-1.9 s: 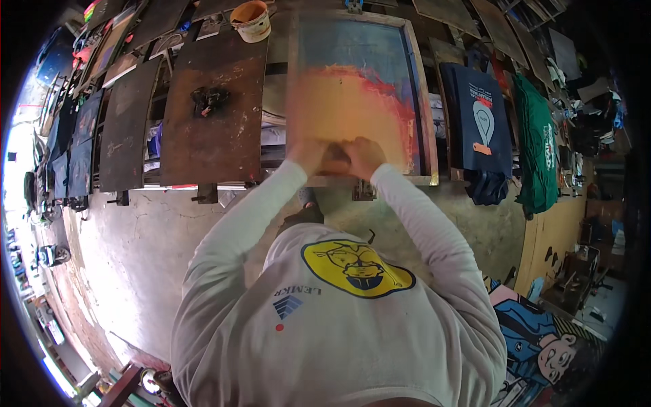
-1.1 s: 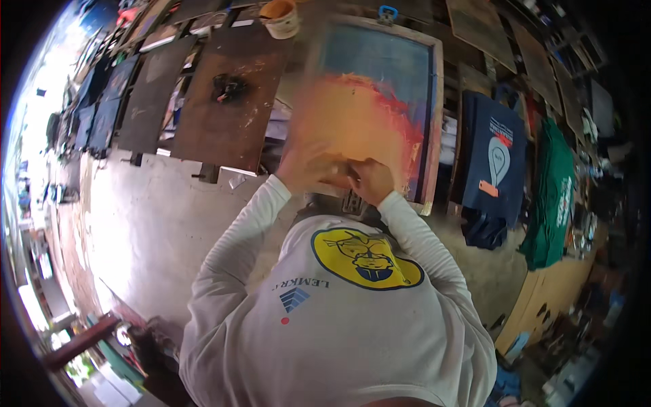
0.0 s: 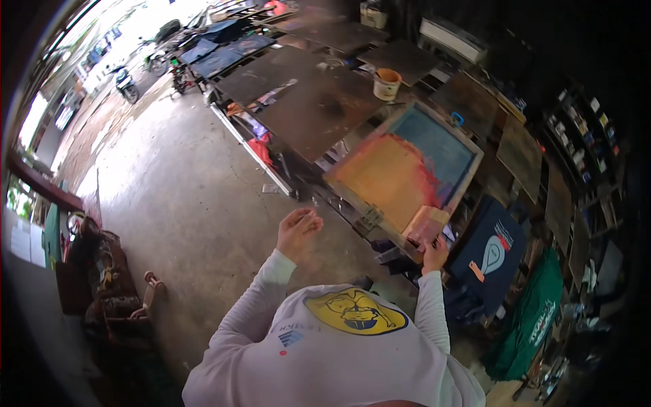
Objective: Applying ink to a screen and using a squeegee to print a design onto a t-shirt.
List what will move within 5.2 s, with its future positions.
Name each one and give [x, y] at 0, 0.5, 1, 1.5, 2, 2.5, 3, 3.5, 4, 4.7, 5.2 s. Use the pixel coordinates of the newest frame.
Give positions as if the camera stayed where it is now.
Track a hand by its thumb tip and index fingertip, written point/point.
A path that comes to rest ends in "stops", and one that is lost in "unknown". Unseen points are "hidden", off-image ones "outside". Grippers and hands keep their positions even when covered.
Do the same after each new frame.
left hand: [309, 214]/[312, 210] [221, 269]/[226, 266] [216, 279]/[221, 276] [295, 216]/[301, 207] [362, 179]/[363, 161] [368, 146]/[362, 147] [373, 146]/[367, 147] [371, 145]/[364, 149] [367, 144]/[358, 148] stops
right hand: [425, 239]/[435, 232] [312, 263]/[312, 247] [281, 293]/[272, 282] [348, 219]/[347, 199] [407, 196]/[407, 188] [410, 207]/[416, 203] [438, 230]/[441, 230] [450, 218]/[456, 231] [447, 215]/[447, 226] [451, 218]/[443, 232] [448, 217]/[443, 233]

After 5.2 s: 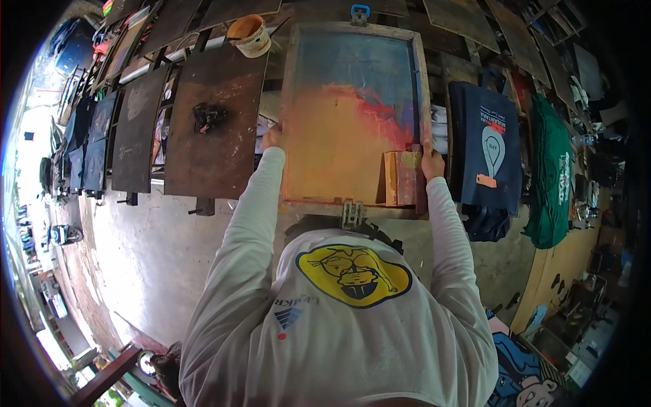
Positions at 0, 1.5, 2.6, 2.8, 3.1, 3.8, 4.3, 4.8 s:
left hand: [285, 120]/[279, 130] [277, 138]/[284, 142] [274, 140]/[286, 142] [275, 139]/[286, 142] [274, 138]/[286, 142] [274, 137]/[287, 143] [273, 133]/[284, 142] [273, 127]/[277, 133]
right hand: [426, 139]/[427, 151] [425, 139]/[428, 152] [426, 138]/[429, 152] [427, 137]/[428, 152] [426, 137]/[428, 151] [426, 136]/[430, 151] [430, 130]/[435, 147] [432, 124]/[439, 139]

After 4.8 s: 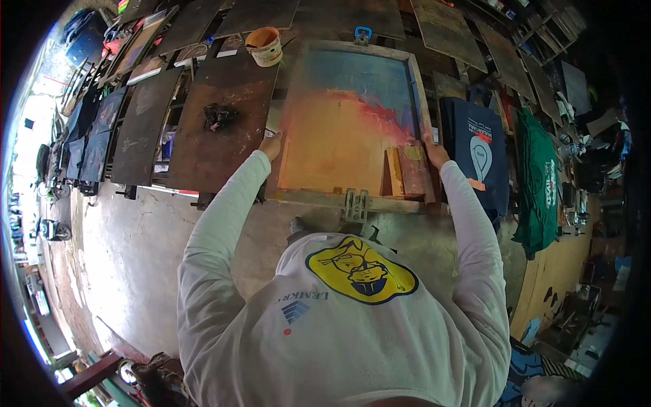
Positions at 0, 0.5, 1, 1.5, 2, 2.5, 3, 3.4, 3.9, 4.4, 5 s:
wooden screen printing frame: [353, 120] [355, 119] [356, 119] [351, 118] [356, 115] [362, 101] [363, 92] [369, 81] [369, 89] [383, 57] [375, 74]
wooden squeegee: [407, 171] [407, 171] [407, 171] [407, 171] [404, 173] [415, 171] [422, 167] [429, 165] [422, 170] [453, 151] [438, 161]
left hand: [280, 129]/[282, 137] [282, 124]/[280, 137] [284, 130]/[289, 142] [283, 117]/[275, 130] [280, 116]/[271, 131] [276, 103]/[271, 120] [270, 94]/[267, 110] [270, 85]/[267, 100] [275, 98]/[272, 109] [270, 62]/[269, 70] [277, 86]/[270, 95]
right hand: [424, 132]/[431, 148] [424, 133]/[430, 144] [426, 137]/[430, 144] [422, 138]/[424, 145] [426, 138]/[425, 153] [436, 129]/[439, 137] [446, 124]/[445, 134] [455, 119]/[452, 127] [450, 128]/[446, 135] [480, 110]/[472, 112] [465, 119]/[455, 129]

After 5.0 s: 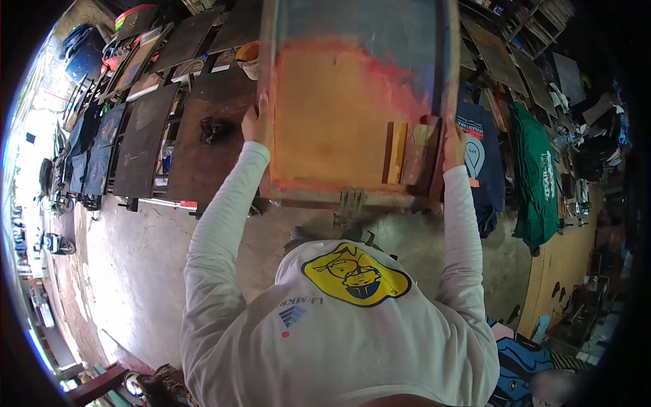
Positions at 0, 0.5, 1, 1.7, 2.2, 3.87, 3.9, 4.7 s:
wooden screen printing frame: [357, 79] [374, 68] [358, 109] [345, 111] [371, 114] [380, 98] [380, 98] [374, 107]
wooden squeegee: [412, 154] [420, 151] [402, 174] [387, 173] [391, 171] hidden hidden hidden
navy printed tote bag: hidden hidden hidden hidden hidden [348, 123] [349, 124] [316, 161]
left hand: [265, 97]/[260, 107] [276, 67]/[272, 75] [277, 99]/[279, 114] [304, 73]/[297, 79] [375, 67]/[342, 61] [338, 150]/[338, 157] [337, 152]/[337, 159] [278, 201]/[284, 197]
right hand: [450, 116]/[442, 127] [466, 120]/[451, 115] [431, 140]/[425, 148] [406, 147]/[404, 157] [458, 97]/[448, 93] [393, 181]/[399, 150] [393, 181]/[399, 151] [398, 180]/[404, 150]

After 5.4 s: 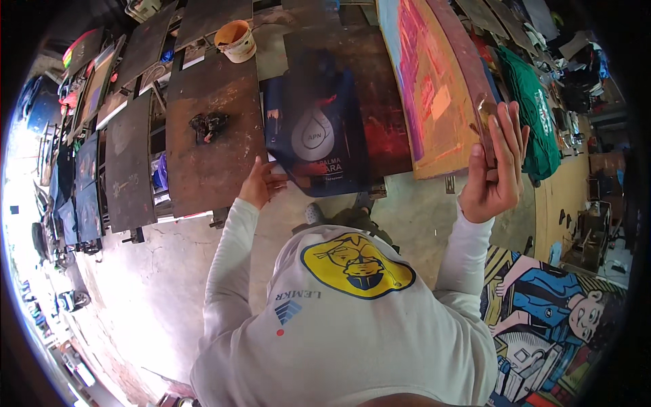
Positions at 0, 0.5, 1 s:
left hand: [265, 162]/[279, 165] [287, 153]/[286, 159] [291, 153]/[295, 155]

